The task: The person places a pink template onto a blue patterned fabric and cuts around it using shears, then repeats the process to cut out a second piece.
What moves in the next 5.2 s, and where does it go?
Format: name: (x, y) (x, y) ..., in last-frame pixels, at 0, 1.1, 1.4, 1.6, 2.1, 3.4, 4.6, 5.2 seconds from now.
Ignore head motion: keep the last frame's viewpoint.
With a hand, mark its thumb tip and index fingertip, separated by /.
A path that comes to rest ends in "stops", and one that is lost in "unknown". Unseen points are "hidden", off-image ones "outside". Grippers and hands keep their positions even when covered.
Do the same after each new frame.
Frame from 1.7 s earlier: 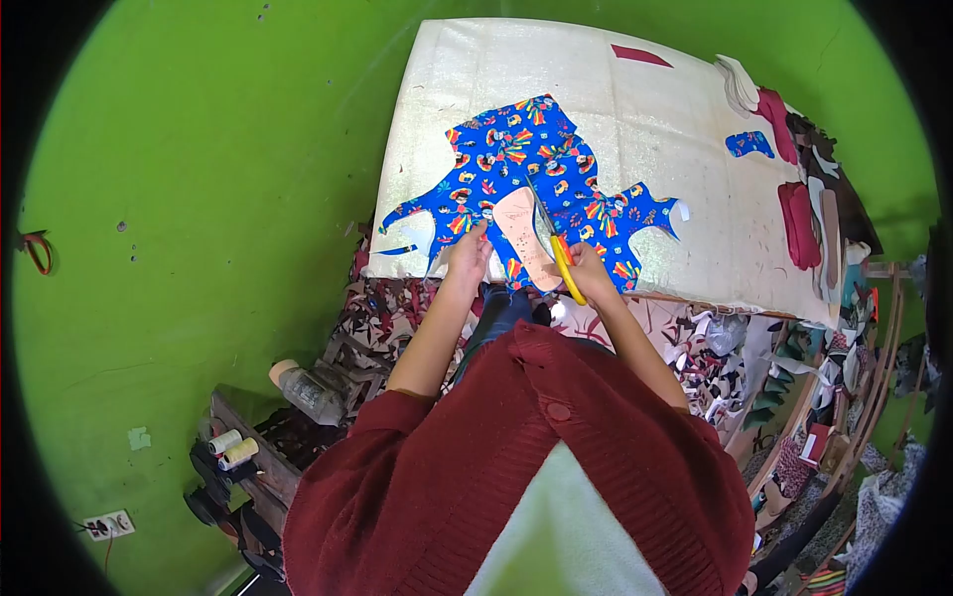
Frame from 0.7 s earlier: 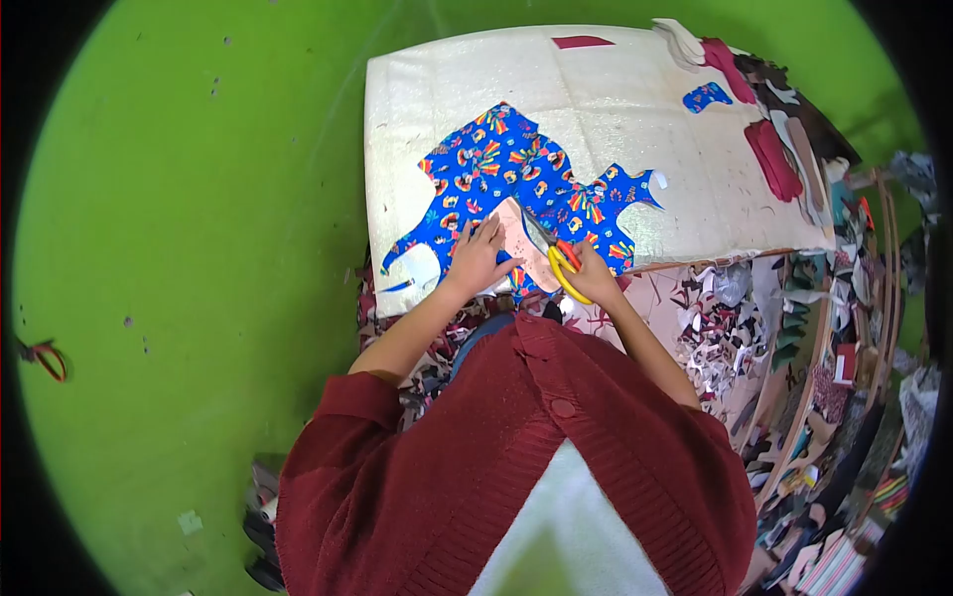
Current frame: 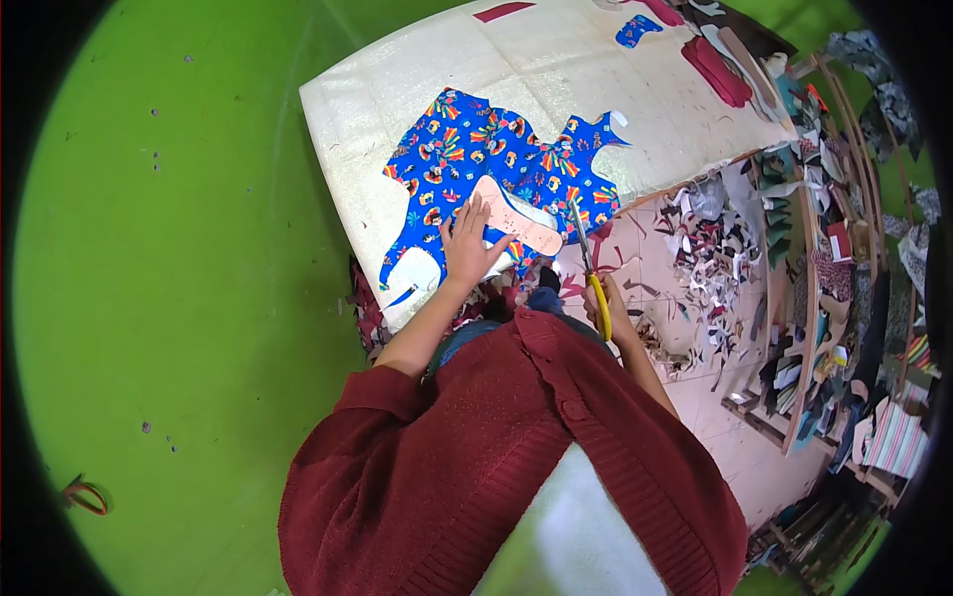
yellow and red handled shears: (590, 271) (567, 231) (567, 232) (567, 233) (569, 236) (586, 306) (578, 292) (584, 293)
left hand: (511, 238)/(487, 206) (513, 238)/(498, 206) (514, 238)/(498, 204) (514, 237)/(495, 200) (509, 233)/(494, 202) (514, 253)/(513, 220) (511, 258)/(520, 221) (507, 244)/(530, 226)
right hand: (581, 293)/(588, 284) (550, 244)/(572, 246) (549, 245)/(571, 246) (550, 246)/(571, 247) (553, 247)/(573, 248) (596, 313)/(593, 314) (592, 293)/(586, 308) (598, 291)/(591, 305)

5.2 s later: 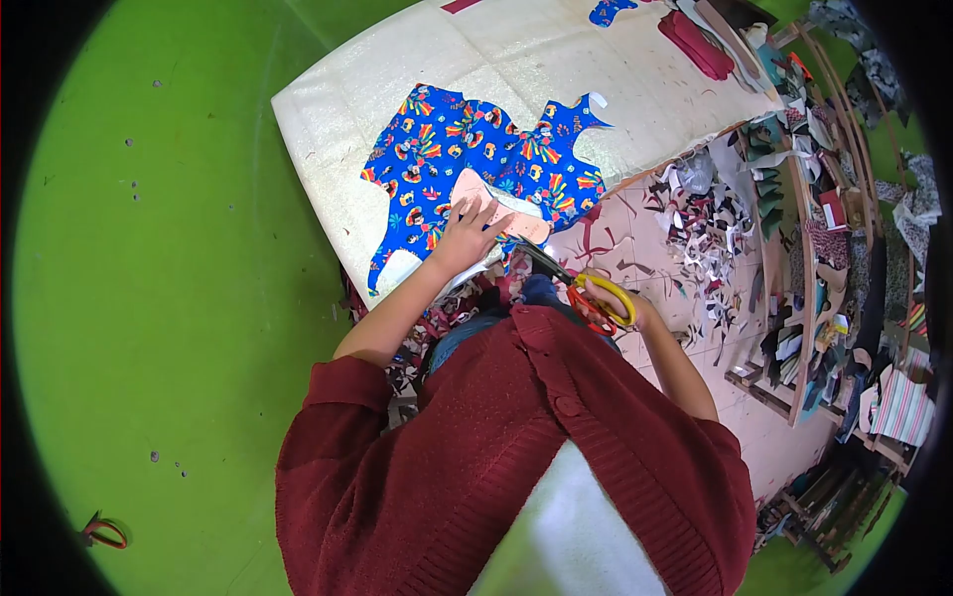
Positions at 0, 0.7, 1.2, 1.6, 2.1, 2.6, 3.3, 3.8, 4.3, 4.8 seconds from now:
yellow and red handled shears: (573, 283) (606, 294) (575, 276) (563, 282) (574, 300) (569, 298) (614, 304) (581, 281) (560, 270) (556, 266)
right hand: (587, 280)/(581, 294) (617, 287)/(618, 320) (586, 266)/(584, 293) (578, 281)/(569, 304) (578, 316)/(579, 293) (571, 317)/(581, 292) (637, 301)/(620, 321) (596, 266)/(591, 304) (581, 246)/(574, 290) (579, 244)/(559, 286)

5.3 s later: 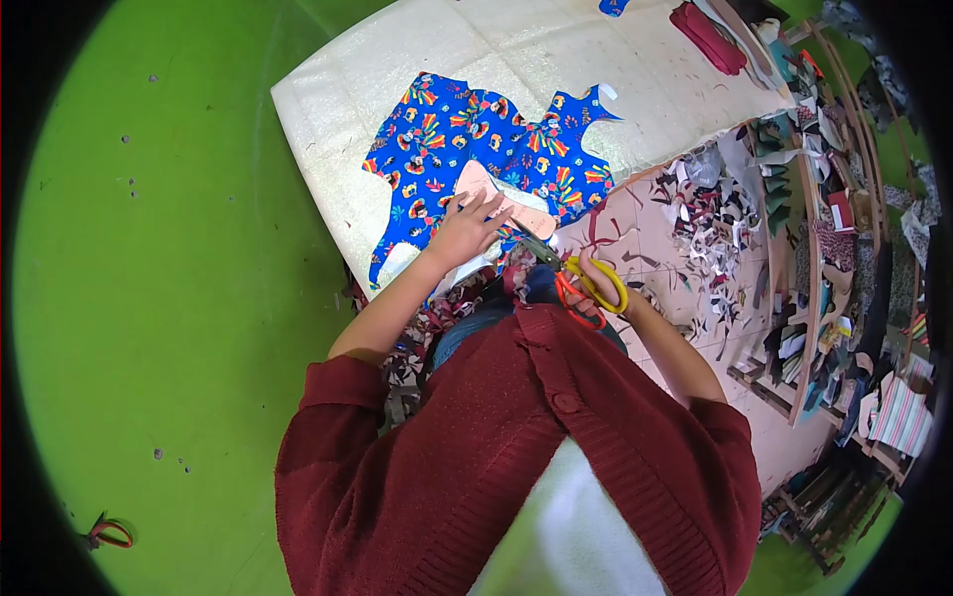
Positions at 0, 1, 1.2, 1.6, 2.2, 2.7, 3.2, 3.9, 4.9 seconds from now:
yellow and red handled shears: (564, 268) (569, 268) (568, 268) (552, 258) (556, 256) (548, 247) (546, 248) (563, 232) (543, 243)
left hand: (492, 236)/(512, 210) (496, 236)/(510, 222) (497, 239)/(500, 234) (496, 242)/(497, 239) unknown
right hand: (586, 245)/(564, 286) (585, 252)/(572, 287) (585, 253)/(579, 292) (565, 238)/(551, 279) (564, 246)/(551, 277) (553, 235)/(553, 266) (554, 241)/(561, 273) (564, 214)/(575, 250) (542, 239)/(547, 255)

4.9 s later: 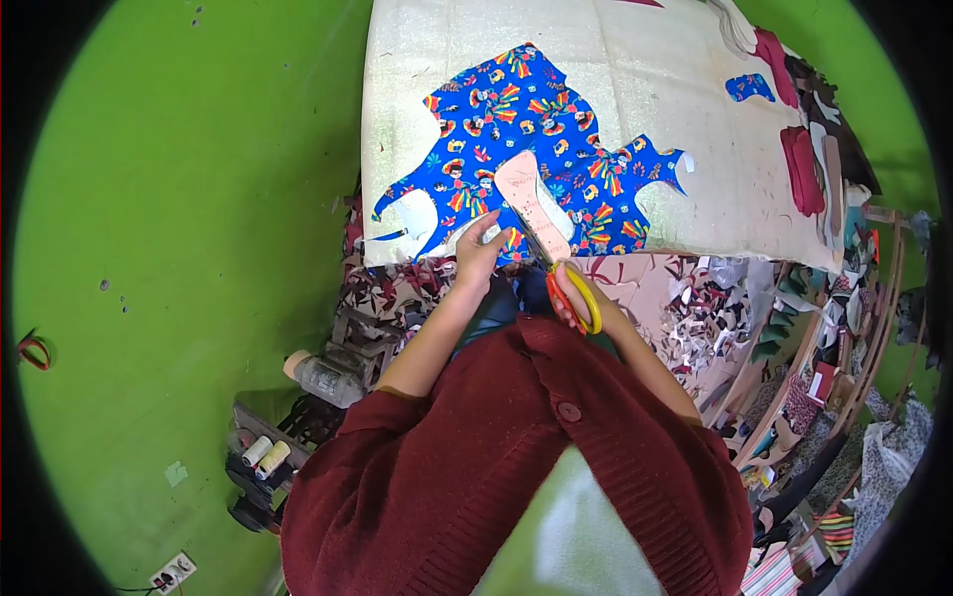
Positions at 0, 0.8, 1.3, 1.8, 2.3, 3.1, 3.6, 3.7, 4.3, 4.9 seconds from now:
yellow and red handled shears: (552, 268) (540, 260) (530, 252) (527, 249) (525, 247) (513, 248) (507, 244) (510, 257) (592, 259) (572, 254)
blue patterned fabric: (527, 127) (514, 126) (513, 126) (512, 128) (510, 129) (507, 129) (508, 127) (508, 125) (519, 124) (530, 127)
left hand: (510, 230)/(497, 211) (509, 233)/(497, 212) (509, 231)/(498, 209) (507, 230)/(496, 209) (505, 232)/(497, 212) (498, 230)/(491, 207) (470, 209)/(459, 182) (458, 203)/(452, 176) (475, 214)/(467, 183) (470, 202)/(460, 179)
right hand: (555, 265)/(549, 279) (546, 257)/(542, 275) (540, 245)/(533, 267) (534, 236)/(528, 263) (530, 230)/(524, 259) (518, 233)/(511, 259) (519, 238)/(502, 267) (519, 258)/(507, 275) (563, 255)/(600, 261) (552, 258)/(581, 260)

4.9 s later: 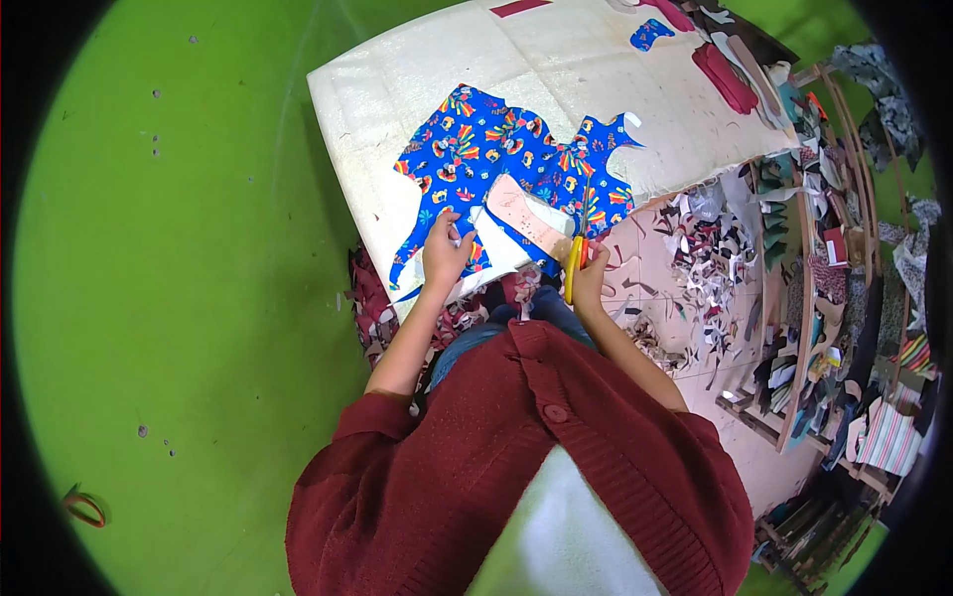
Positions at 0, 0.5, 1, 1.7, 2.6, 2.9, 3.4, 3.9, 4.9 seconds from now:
yellow and red handled shears: (578, 241) (595, 252) (575, 244) (572, 247) (576, 243) (572, 236) (573, 247) (602, 221) (514, 141)
pink template: (524, 221) (524, 221) (524, 221) (524, 221) (524, 221) (524, 221) (531, 235) (529, 244) (519, 243)
left hand: (475, 235)/(457, 219) (472, 235)/(456, 220) (472, 235)/(460, 215) (476, 237)/(469, 206) (475, 236)/(470, 202) (476, 247)/(468, 210) (521, 232)/(524, 241) (520, 238)/(523, 240) (507, 242)/(507, 239)
right hand: (564, 253)/(588, 244) (579, 255)/(595, 256) (558, 254)/(579, 245) (557, 267)/(581, 249) (571, 262)/(590, 240) (564, 258)/(585, 235) (559, 266)/(579, 244) (612, 238)/(608, 217) (525, 140)/(527, 137)

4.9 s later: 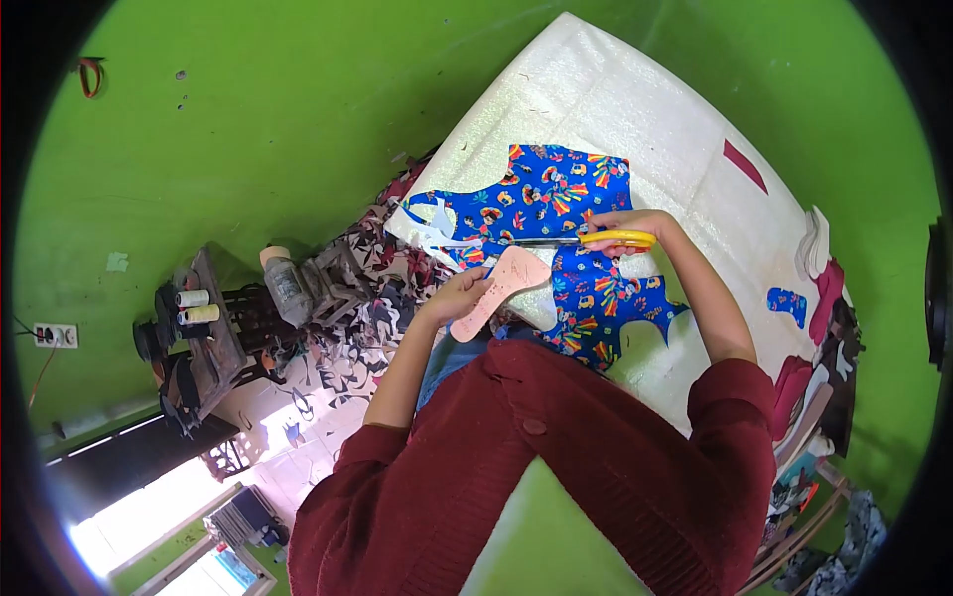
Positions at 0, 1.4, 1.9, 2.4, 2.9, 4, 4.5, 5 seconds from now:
yellow and red handled shears: (584, 238) (554, 232) (558, 234) (561, 238) (564, 252) (557, 243) (613, 292) (579, 354)
pink template: (497, 292) (542, 274) (538, 274) (531, 277) (518, 281) (518, 285) (501, 249) (560, 256)
left hand: (492, 281)/(498, 279) (520, 282)/(524, 271) (515, 281)/(520, 268) (510, 278)/(517, 266) (500, 270)/(510, 263) (497, 271)/(510, 266) (497, 240)/(507, 232) (555, 245)/(575, 242)
right hand: (588, 248)/(597, 248) (560, 242)/(577, 223) (557, 239)/(573, 236) (556, 240)/(576, 244) (556, 251)/(581, 270) (549, 243)/(575, 254) (618, 306)/(608, 296) (556, 339)/(575, 333)

